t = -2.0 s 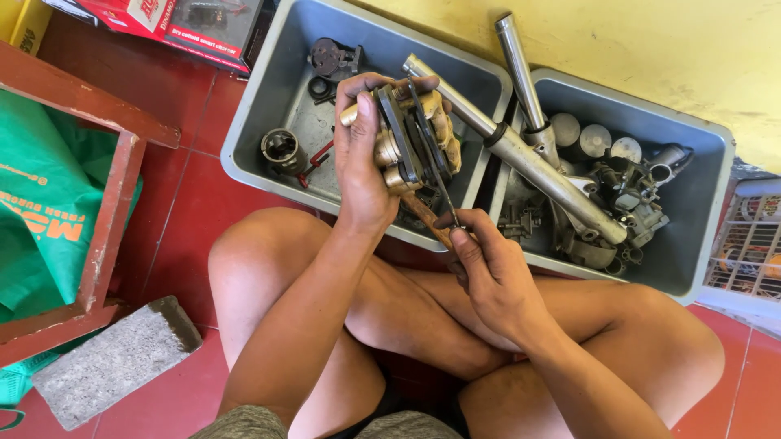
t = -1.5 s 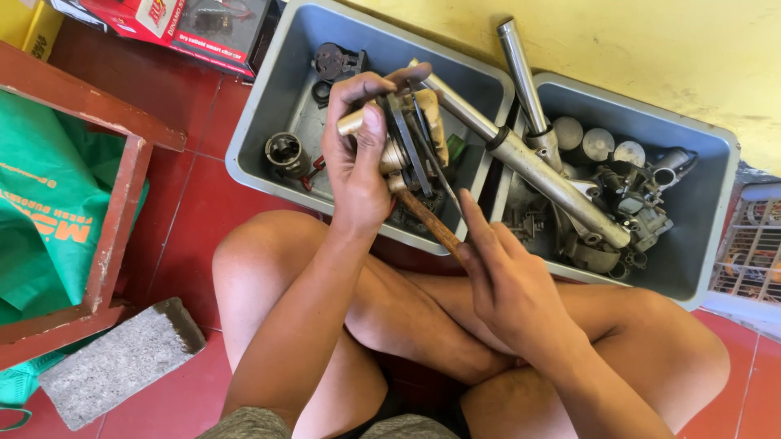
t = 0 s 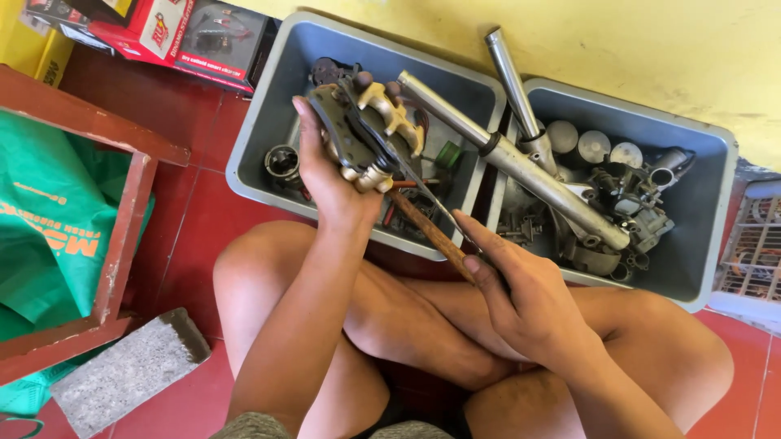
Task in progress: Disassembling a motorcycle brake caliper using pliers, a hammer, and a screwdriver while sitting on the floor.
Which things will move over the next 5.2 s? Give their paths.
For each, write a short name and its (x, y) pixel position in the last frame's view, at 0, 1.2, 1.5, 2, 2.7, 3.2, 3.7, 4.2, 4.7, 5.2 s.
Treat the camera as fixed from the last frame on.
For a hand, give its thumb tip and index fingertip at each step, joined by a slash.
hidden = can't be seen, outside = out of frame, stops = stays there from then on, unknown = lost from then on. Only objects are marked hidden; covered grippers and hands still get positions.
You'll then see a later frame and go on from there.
gold brake caliper with black bracket: (364, 132) (422, 187) (456, 227) (433, 143) (396, 142) (386, 143) (417, 159) (414, 161) (409, 160) (429, 167)
black-handled screwdriver: (456, 224) (495, 237) (514, 246) (504, 236) (458, 223) (445, 222) (460, 229) (440, 233) (444, 228) (444, 239)
left hand: (294, 104)/(363, 77) (445, 181)/(445, 151) (471, 227)/(475, 200) (421, 117)/(420, 107) (331, 99)/(367, 91) (321, 101)/(398, 92) (375, 104)/(422, 105) (389, 101)/(402, 122) (373, 119)/(391, 126) (392, 126)/(412, 133)
right hand: (473, 269)/(459, 218) (535, 302)/(508, 238) (550, 286)/(512, 249) (504, 252)/(485, 207) (453, 241)/(444, 209) (446, 252)/(438, 215) (463, 242)/(445, 223) (436, 246)/(418, 256) (441, 230)/(430, 262) (436, 238)/(426, 267)

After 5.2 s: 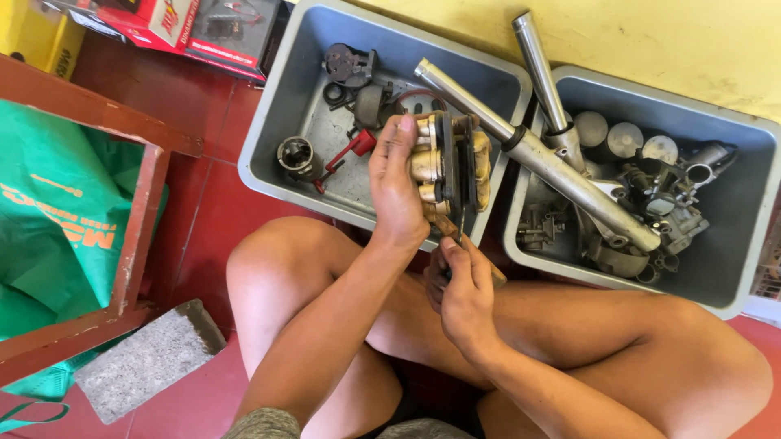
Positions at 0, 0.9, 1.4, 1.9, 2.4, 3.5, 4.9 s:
gold brake caliper with black bracket: (445, 163) (408, 139) (403, 145) (313, 121) (371, 147) (554, 207) (279, 72)
black-handled screwdriver: (460, 239) (460, 219) (489, 234) (495, 198) hidden hidden hidden
left hand: (406, 121)/(428, 127) (358, 97)/(383, 92) (354, 108)/(368, 105) (238, 93)/(300, 56) (349, 115)/(346, 93) (546, 193)/(559, 135) (221, 79)/(247, 50)
right hand: (452, 238)/(440, 268) (469, 228)/(451, 229) (497, 254)/(484, 244) (502, 223)/(497, 193) (498, 217)/(487, 183) (623, 183)/(556, 174) (435, 199)/(425, 186)

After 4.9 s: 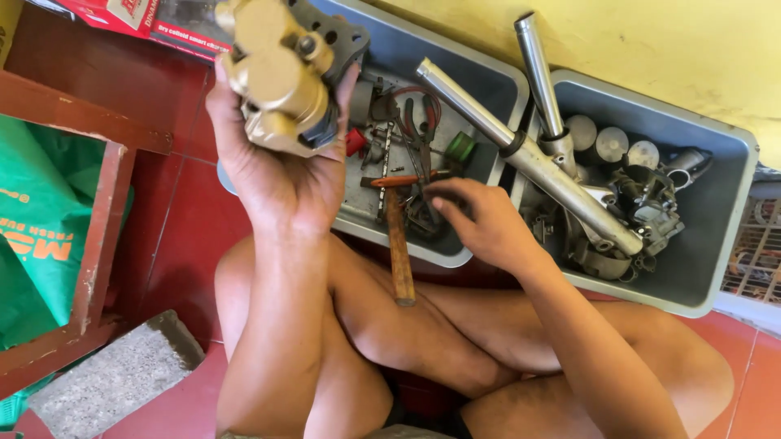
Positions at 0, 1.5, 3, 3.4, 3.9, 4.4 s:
gold brake caliper with black bracket: (288, 71) (393, 110) (539, 191) (521, 181) (527, 182) (533, 189)
dark offset ring wrench: hidden (503, 156) (591, 251) (575, 244) (546, 251) (535, 255)
left hand: (221, 79)/(250, 42) (386, 105)/(357, 19) (541, 203)/(541, 146) (527, 188)/(523, 133) (535, 194)/(527, 140) (549, 186)/(538, 140)
right hand: (443, 207)/(431, 191) (497, 160)/(500, 141) (584, 260)/(590, 227) (576, 248)/(582, 217) (553, 243)/(533, 221) (547, 235)/(519, 230)

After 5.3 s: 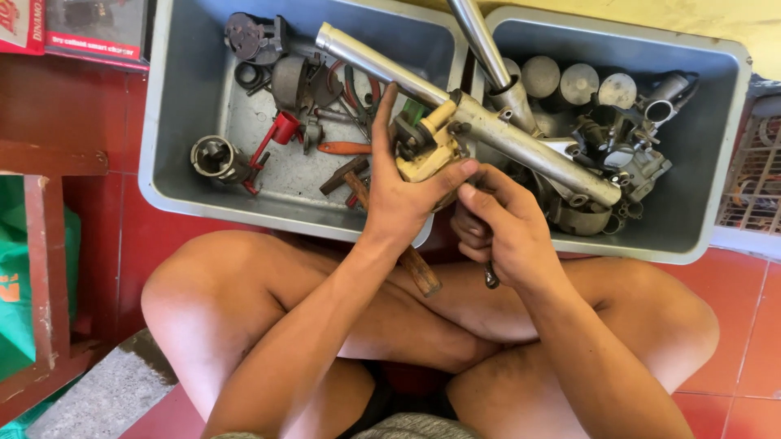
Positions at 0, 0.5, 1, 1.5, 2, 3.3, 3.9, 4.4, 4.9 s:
gold brake caliper with black bracket: (427, 144) (418, 140) (418, 143) (396, 139) (403, 137) (408, 125) (401, 125) (390, 121) (345, 141)
dark offset ring wrench: (478, 213) (462, 210) (465, 198) (450, 178) (456, 177) (462, 167) (466, 168) (456, 165) (477, 181)
left hand: (482, 168)/(391, 87) (455, 157)/(403, 100) (450, 157)/(400, 108) (434, 148)/(378, 118) (433, 146)/(388, 119) (446, 137)/(394, 107) (435, 139)/(384, 111) (425, 128)/(370, 102) (360, 153)/(316, 92)
right hand: (467, 184)/(451, 180) (469, 184)/(442, 174) (468, 178)/(444, 191) (461, 184)/(441, 185) (461, 188)/(445, 178) (467, 182)/(445, 170) (461, 178)/(447, 161) (461, 167)/(448, 159) (481, 192)/(456, 177)

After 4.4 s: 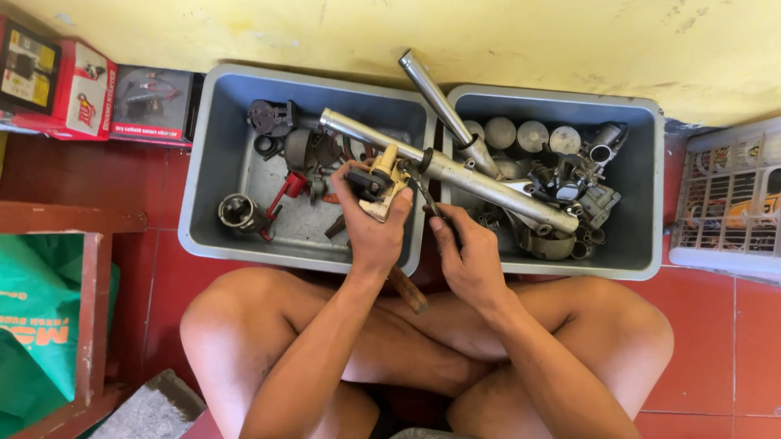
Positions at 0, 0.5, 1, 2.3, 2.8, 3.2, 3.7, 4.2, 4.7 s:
gold brake caliper with black bracket: (381, 183) (345, 200) (313, 225) (324, 225) (346, 214) (350, 214) (354, 213) (353, 221) (362, 238)
dark offset ring wrench: (436, 215) (451, 227) (435, 220) (439, 244) (433, 239) (426, 243) (447, 238) (414, 254) (432, 247)
left hand: (407, 188)/(365, 170) (357, 209)/(324, 166) (287, 215)/(327, 175) (355, 252)/(309, 190) (362, 241)/(335, 180) (355, 231)/(336, 174) (364, 222)/(347, 182) (334, 214)/(338, 179) (320, 231)/(363, 177)
right hand: (439, 216)/(429, 210) (454, 235)/(435, 224) (436, 236)/(425, 227) (436, 252)/(433, 236) (433, 250)/(422, 244) (424, 252)/(423, 269) (455, 245)/(440, 250) (424, 264)/(405, 276) (431, 270)/(417, 264)

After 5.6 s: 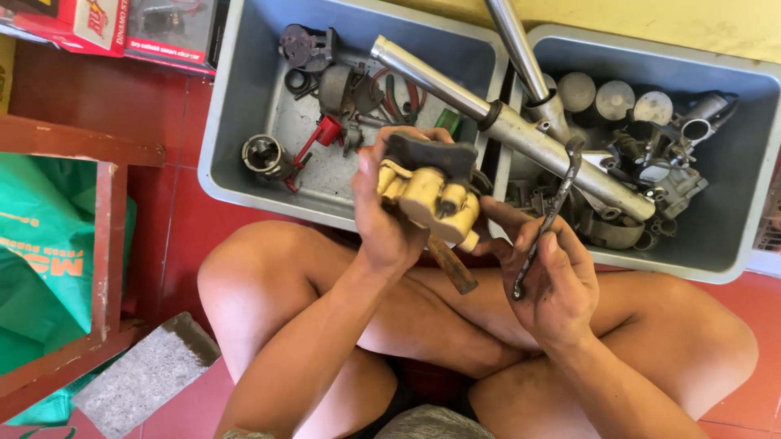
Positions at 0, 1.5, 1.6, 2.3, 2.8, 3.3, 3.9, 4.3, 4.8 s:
gold brake caliper with black bracket: (427, 189) (411, 183) (414, 182) (459, 140) (422, 116) (214, 110) (185, 72) (179, 87) (195, 82)
dark offset ring wrench: (547, 219) (515, 219) (510, 215) (525, 200) (513, 232) (472, 196) hidden hidden hidden
left hand: (363, 151)/(422, 142) (354, 133)/(400, 132) (355, 121)/(405, 131) (457, 178)/(431, 116) (426, 150)/(398, 104) (159, 127)/(220, 61) (102, 127)/(140, 61) (119, 117)/(142, 75) (74, 124)/(153, 47)
right hand: (554, 238)/(526, 249) (517, 227)/(497, 237) (514, 225)/(492, 240) (529, 217)/(512, 208) (510, 195)/(491, 199) (456, 191)/(447, 180) (376, 142)/(384, 128) (328, 157)/(303, 117) (431, 219)/(414, 206)

